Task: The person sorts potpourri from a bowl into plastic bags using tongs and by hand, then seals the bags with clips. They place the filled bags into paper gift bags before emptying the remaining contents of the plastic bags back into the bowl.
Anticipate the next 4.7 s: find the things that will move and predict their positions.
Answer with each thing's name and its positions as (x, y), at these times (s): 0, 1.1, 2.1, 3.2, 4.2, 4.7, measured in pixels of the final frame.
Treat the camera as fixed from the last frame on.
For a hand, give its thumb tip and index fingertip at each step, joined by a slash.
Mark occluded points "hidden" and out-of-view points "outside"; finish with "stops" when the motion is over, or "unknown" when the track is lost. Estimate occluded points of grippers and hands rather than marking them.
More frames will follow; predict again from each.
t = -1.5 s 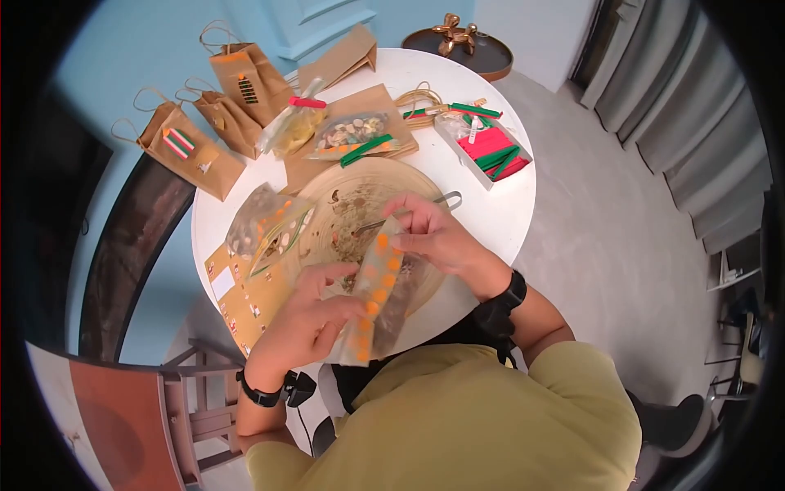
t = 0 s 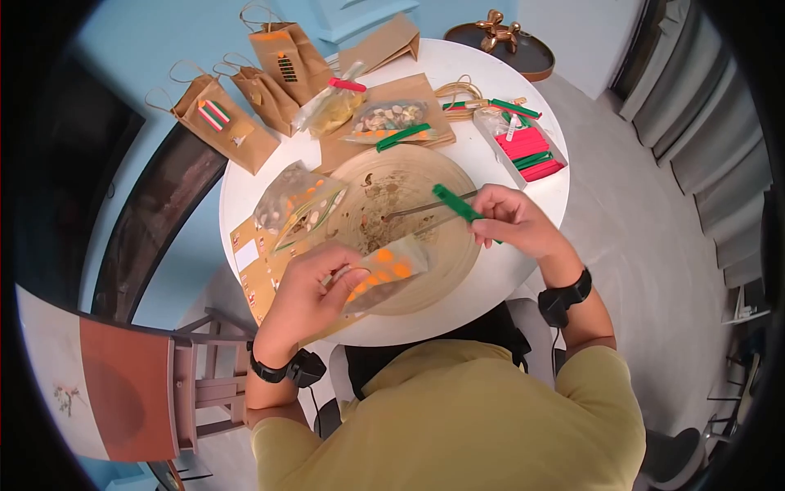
clear potpourri bag with orange dots: (383, 273) (389, 265) (392, 257) (405, 264) (388, 276) (394, 267)
green sealing clip: (461, 209) (425, 236) (405, 258) (389, 274) (386, 265) (398, 255)
left hand: (362, 275)/(356, 269) (367, 268)/(363, 266) (372, 265)/(372, 259) (388, 280)/(388, 267) (384, 277)/(380, 256) (383, 270)/(378, 251)
right hand: (475, 227)/(474, 221) (454, 267)/(447, 251) (426, 276)/(431, 209) (410, 256)/(411, 237) (417, 253)/(417, 248) (412, 267)/(420, 238)

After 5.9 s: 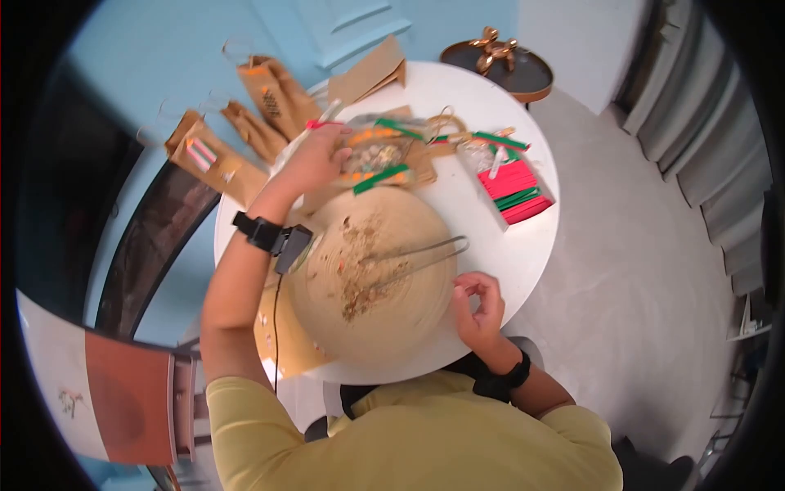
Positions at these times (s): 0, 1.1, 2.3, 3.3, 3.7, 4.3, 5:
clear potpourri bag with orange dots: hidden (216, 233) (341, 322) (348, 336) (339, 342) (351, 339) (352, 344)
left hand: (348, 150)/(345, 129) (175, 230)/(181, 222) (320, 315)/(330, 315) (311, 323)/(317, 326) (313, 325)/(316, 320) (319, 325)/(323, 315) (315, 325)/(328, 330)
right hand: (456, 289)/(465, 276) (442, 293)/(453, 276) (395, 305)/(391, 307) (427, 301)/(409, 303) (432, 289)/(416, 304) (411, 310)/(402, 282) (425, 318)/(415, 312)

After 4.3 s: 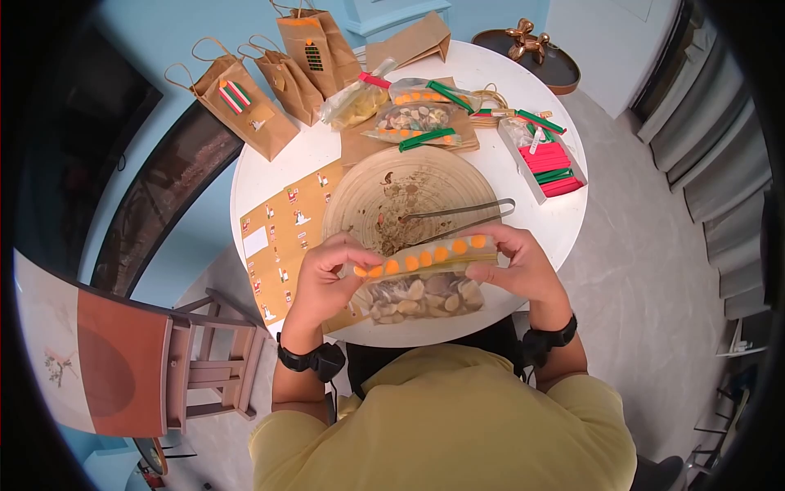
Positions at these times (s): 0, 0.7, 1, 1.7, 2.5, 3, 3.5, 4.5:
clear potpourri bag with orange dots: (422, 281) (422, 285) (422, 284) (455, 290) (451, 288) (454, 286) (453, 285) (428, 231)
red sealing clip: hidden hidden hidden (563, 161) (542, 160) (547, 158) (555, 143) (547, 148)
left hand: (367, 274)/(376, 262) (363, 275)/(381, 278) (366, 284)/(381, 279) (446, 275)/(445, 259) (432, 271)/(435, 260) (431, 268)/(436, 257) (431, 265)/(433, 258) (393, 224)/(391, 213)
right hand: (471, 260)/(466, 231) (484, 269)/(479, 261) (467, 263)/(472, 251) (474, 273)/(475, 270) (560, 173)/(558, 165) (563, 167)/(567, 163) (568, 148)/(569, 146) (572, 154)/(576, 154)

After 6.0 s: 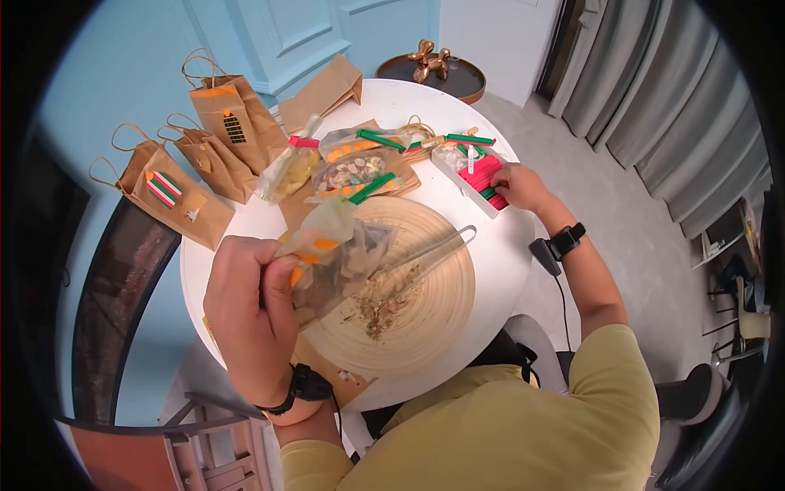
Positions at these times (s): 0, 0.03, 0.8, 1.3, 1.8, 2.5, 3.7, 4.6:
clear potpourri bag with orange dots: (334, 258) (334, 258) (302, 249) (314, 246) (323, 246) (323, 248) (380, 284) (373, 264)
green sealing clip: (488, 193) (488, 193) hidden hidden hidden hidden (447, 175) (377, 215)
left hand: (288, 252)/(274, 260) (287, 252)/(274, 260) (253, 242)/(247, 250) (266, 237)/(257, 247) (276, 236)/(269, 241) (274, 239)/(266, 244) (351, 269)/(345, 263) (346, 266)/(341, 246)
right hand: (502, 190)/(496, 186) (502, 190)/(496, 187) (496, 191)/(492, 192) (496, 190)/(496, 193) (499, 193)/(500, 193) (499, 194)/(499, 194) (478, 165)/(474, 152) (410, 172)/(391, 225)

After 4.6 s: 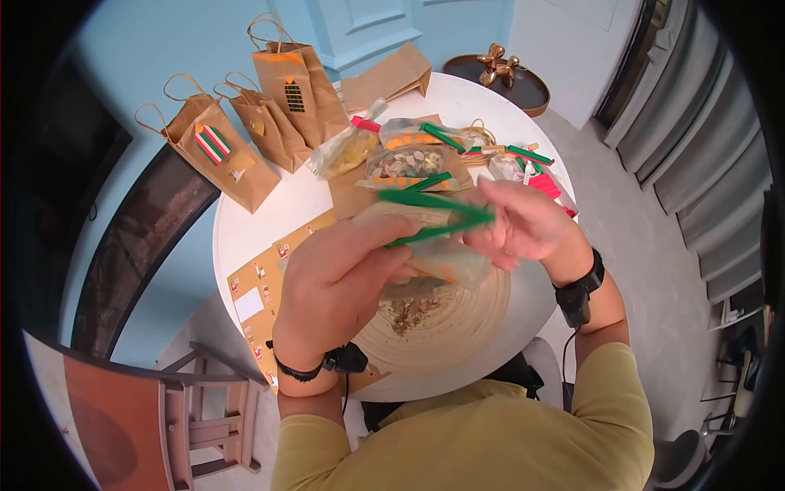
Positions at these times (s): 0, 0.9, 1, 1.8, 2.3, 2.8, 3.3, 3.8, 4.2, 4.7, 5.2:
clear potpourri bag with orange dots: (429, 268) (380, 237) (351, 211) (371, 201) (377, 190) (389, 177) (388, 185) (387, 187) (382, 196) stops
green sealing clip: (439, 217) (440, 169) (421, 158) (373, 179) (372, 160) (397, 138) (404, 159) (400, 162) (394, 178) stops
left hand: (401, 264)/(402, 244) (368, 235)/(363, 227) (348, 214)/(342, 207) (360, 213)/(365, 202) (369, 203)/(359, 187) (368, 195)/(355, 184) (369, 204)/(354, 193) (368, 205)/(356, 194) (369, 206)/(360, 200) (375, 204)/(370, 192) (389, 207)/(355, 167)
right hand: (482, 183)/(452, 231) (480, 185)/(461, 217) (462, 203)/(454, 199) (415, 212)/(414, 166) (414, 193)/(414, 166) (436, 169)/(436, 141) (430, 193)/(423, 157) (423, 199)/(419, 175) (418, 209)/(405, 190) (415, 206)/(414, 190) (413, 199)/(407, 170)

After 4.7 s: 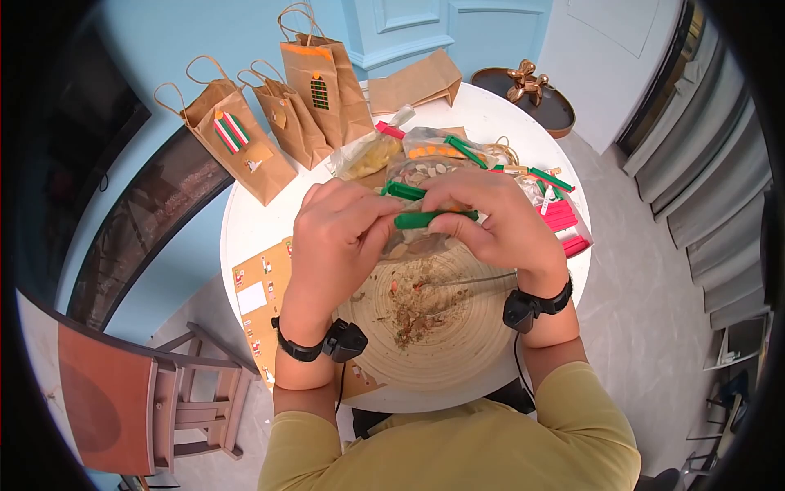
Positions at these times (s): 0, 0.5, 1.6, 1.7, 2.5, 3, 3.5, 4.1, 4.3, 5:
clear potpourri bag with orange dots: (415, 236) (415, 234) (426, 238) (423, 240) (276, 184) (390, 129) (424, 155) (408, 162) stops
green sealing clip: (423, 210) (426, 209) (425, 206) (423, 215) (267, 156) (397, 108) (436, 160) stops
wide wooden bowl: (426, 300) (426, 300) (426, 300) (426, 300) (426, 300) (426, 300) (426, 300) (426, 300) (426, 300) (447, 300)
metal tongs: (472, 282) (472, 282) (472, 282) (472, 282) (472, 282) (472, 282) (472, 282) (472, 282) (472, 282) (499, 294)
left hand: (394, 220)/(391, 208) (408, 226)/(378, 181) (403, 218)/(405, 195) (396, 224)/(400, 203) (247, 167)/(239, 176) (378, 122)/(370, 114) (419, 195)/(417, 145) (357, 279)/(334, 249) (325, 296)/(319, 283) (358, 325)/(371, 320)
right hand: (435, 228)/(437, 212) (434, 220)/(432, 190) (429, 224)/(428, 201) (431, 231)/(431, 206) (581, 199)/(593, 174) (662, 217)/(655, 192) (687, 227)/(670, 202) (681, 225)/(660, 202) (601, 218)/(596, 204) (545, 274)/(538, 267)

